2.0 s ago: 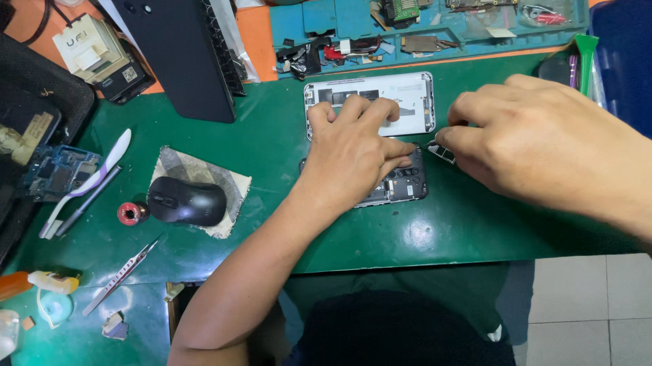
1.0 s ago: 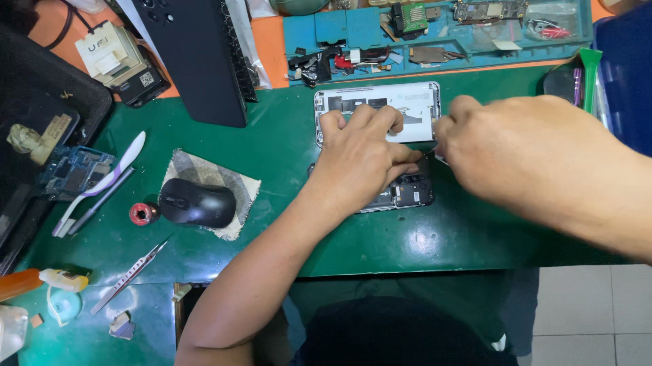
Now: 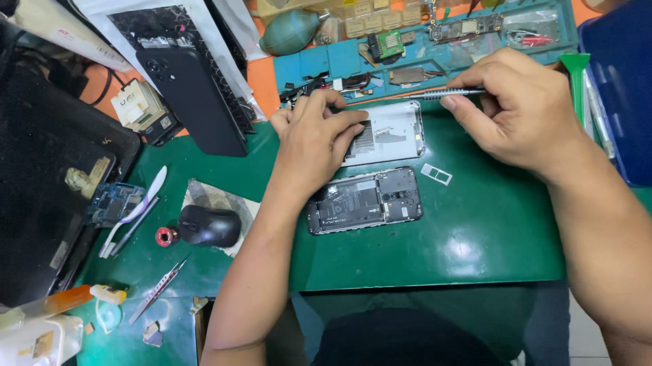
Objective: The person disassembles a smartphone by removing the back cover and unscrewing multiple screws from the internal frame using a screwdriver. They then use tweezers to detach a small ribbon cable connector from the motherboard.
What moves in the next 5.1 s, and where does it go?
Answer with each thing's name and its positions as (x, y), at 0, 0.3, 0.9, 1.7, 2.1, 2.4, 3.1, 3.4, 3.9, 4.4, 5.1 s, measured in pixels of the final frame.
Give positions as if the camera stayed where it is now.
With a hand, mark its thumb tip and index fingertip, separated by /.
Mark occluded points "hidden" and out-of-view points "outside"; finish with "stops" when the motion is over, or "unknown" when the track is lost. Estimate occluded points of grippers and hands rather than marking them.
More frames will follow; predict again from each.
precision screwdriver with red cap: (450, 93) (453, 91) (427, 125) (414, 127) (420, 134) (429, 178) (399, 198) (412, 167) (434, 114) (457, 58) (457, 63)
left hand: (360, 128)/(367, 118) (374, 118)/(371, 122) (345, 122)/(351, 121) (354, 125)/(354, 132) (372, 145)/(380, 133) (383, 185)/(387, 126) (394, 197)/(393, 125) (393, 197)/(393, 126) (395, 195)/(392, 124) (374, 179)/(370, 158) (406, 252)/(387, 211)
right hand: (448, 96)/(458, 85) (449, 94)/(457, 82) (427, 126)/(436, 116) (424, 126)/(421, 124) (428, 131)/(429, 125) (447, 184)/(437, 169) (423, 205)/(424, 192) (450, 200)/(438, 198) (450, 194)/(436, 190) (468, 54)/(476, 49) (462, 63)/(470, 58)

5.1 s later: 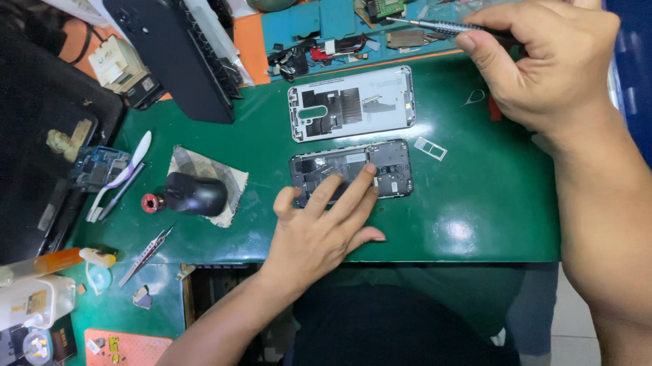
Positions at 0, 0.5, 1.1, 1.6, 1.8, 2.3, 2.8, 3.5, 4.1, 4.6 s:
precision screwdriver with red cap: (454, 28) (455, 56) (443, 97) hidden hidden hidden (437, 103) stops
small thin black and silver strip: hidden hidden hidden (367, 97) (369, 95) hidden hidden (380, 198) (371, 198) (355, 187)
left hand: (388, 231)/(372, 188) (352, 107)/(355, 101) (361, 101)/(357, 103) (354, 95)/(355, 104) (354, 97)/(357, 106) (368, 140)/(364, 124) (349, 142)/(340, 139) (359, 177)/(362, 198) (368, 183)/(356, 199) (344, 169)/(344, 160)
right hand: (462, 29)/(471, 24) (459, 64)/(473, 58) (445, 107)/(474, 107) (396, 95)/(401, 88) (376, 101)/(379, 94) (394, 92)/(394, 87) (380, 169)/(380, 160) (386, 204)/(387, 205) (381, 207)/(381, 198) (356, 195)/(364, 193)

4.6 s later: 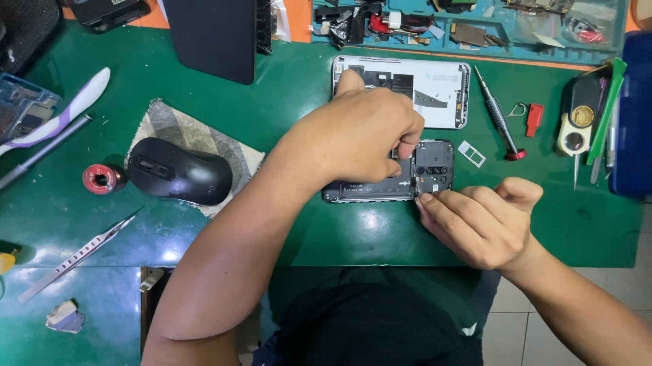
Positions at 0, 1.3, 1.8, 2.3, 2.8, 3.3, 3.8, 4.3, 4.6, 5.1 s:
small thin black and silver strip: (418, 190) (455, 187) (429, 181) (429, 180) (468, 172) (458, 182) (448, 202) (422, 184) (421, 183) (417, 188)
left hand: (387, 167)/(396, 157) (441, 192)/(441, 194) (407, 132)/(403, 141) (426, 170)/(436, 156) (454, 175)/(468, 163) (448, 181)/(464, 149) (441, 132)/(447, 120) (413, 93)/(425, 97) (411, 97)/(425, 98) (412, 101)/(424, 100)
right hand: (419, 199)/(430, 199) (466, 185)/(471, 181) (441, 180)/(437, 178) (444, 173)/(442, 175) (481, 174)/(485, 165) (460, 182)/(467, 180) (447, 195)/(457, 202) (423, 188)/(431, 198) (419, 188)/(425, 196) (421, 198)/(421, 192)

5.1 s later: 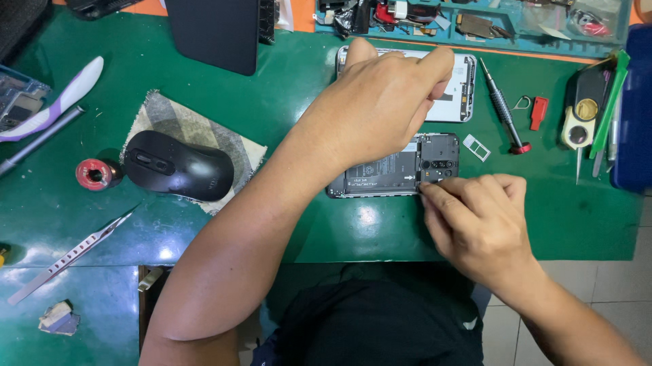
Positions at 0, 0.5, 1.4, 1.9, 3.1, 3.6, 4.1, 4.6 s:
precision screwdriver with red cap: (501, 105) (501, 105) (508, 96) (525, 76) (521, 81) (521, 87) (519, 86) (508, 92)
left hand: (416, 94)/(429, 93) (422, 170)/(428, 149) (441, 110)/(439, 107) (458, 87)/(440, 90) (445, 61)/(437, 40) (446, 64)/(435, 47) (441, 64)/(432, 46) (464, 79)/(463, 54)
right hand: (424, 193)/(425, 187) (435, 194)/(429, 188) (509, 102)/(527, 114) (520, 85)/(544, 74) (530, 90)/(545, 78) (526, 95)/(540, 84) (524, 93)/(537, 86) (514, 98)/(528, 82)

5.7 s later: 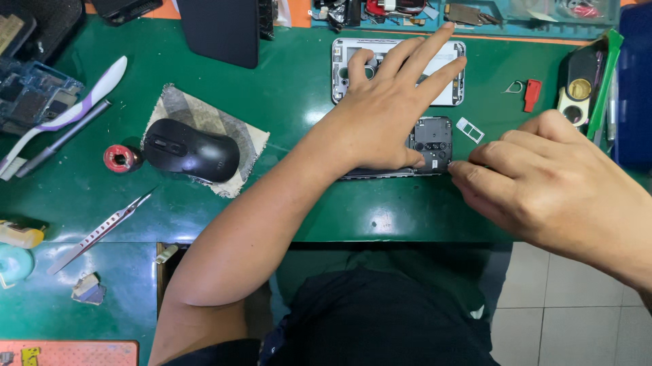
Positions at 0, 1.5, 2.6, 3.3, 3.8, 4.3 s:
precision screwdriver with red cap: hidden hidden (476, 136) (528, 52) (506, 81) (514, 58)
left hand: (418, 169)/(459, 60) (412, 159)/(443, 141) (422, 88)/(425, 84) (422, 71)/(416, 74) (419, 60)/(408, 60) (429, 32)/(418, 11)
right hand: (459, 179)/(457, 162) (481, 175)/(449, 167) (484, 141)/(485, 123) (516, 55)/(525, 41) (484, 90)/(490, 80) (504, 60)/(526, 51)

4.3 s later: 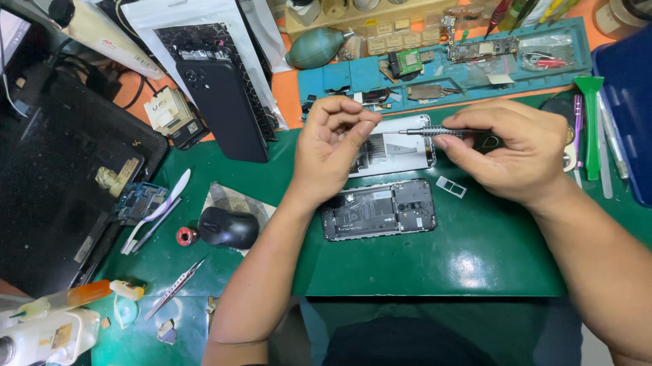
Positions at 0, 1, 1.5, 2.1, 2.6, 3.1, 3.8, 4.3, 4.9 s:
precision screwdriver with red cap: (444, 131) (437, 137) (438, 139) (416, 196) hidden hidden hidden (463, 124) (454, 131)
left hand: (366, 126)/(356, 112) (371, 130)/(360, 91) (379, 140)/(377, 102) (412, 232)/(406, 120) (427, 225)/(411, 123) (437, 222)/(406, 122) (429, 225)/(406, 123) (421, 205)/(393, 107) (399, 142)/(388, 144)
right hand: (437, 133)/(452, 124) (434, 141)/(447, 133) (434, 140)/(445, 134) (430, 198)/(435, 190) (411, 202)/(435, 208) (426, 201)/(424, 203) (426, 195)/(422, 184) (453, 132)/(461, 119) (456, 135)/(462, 125)

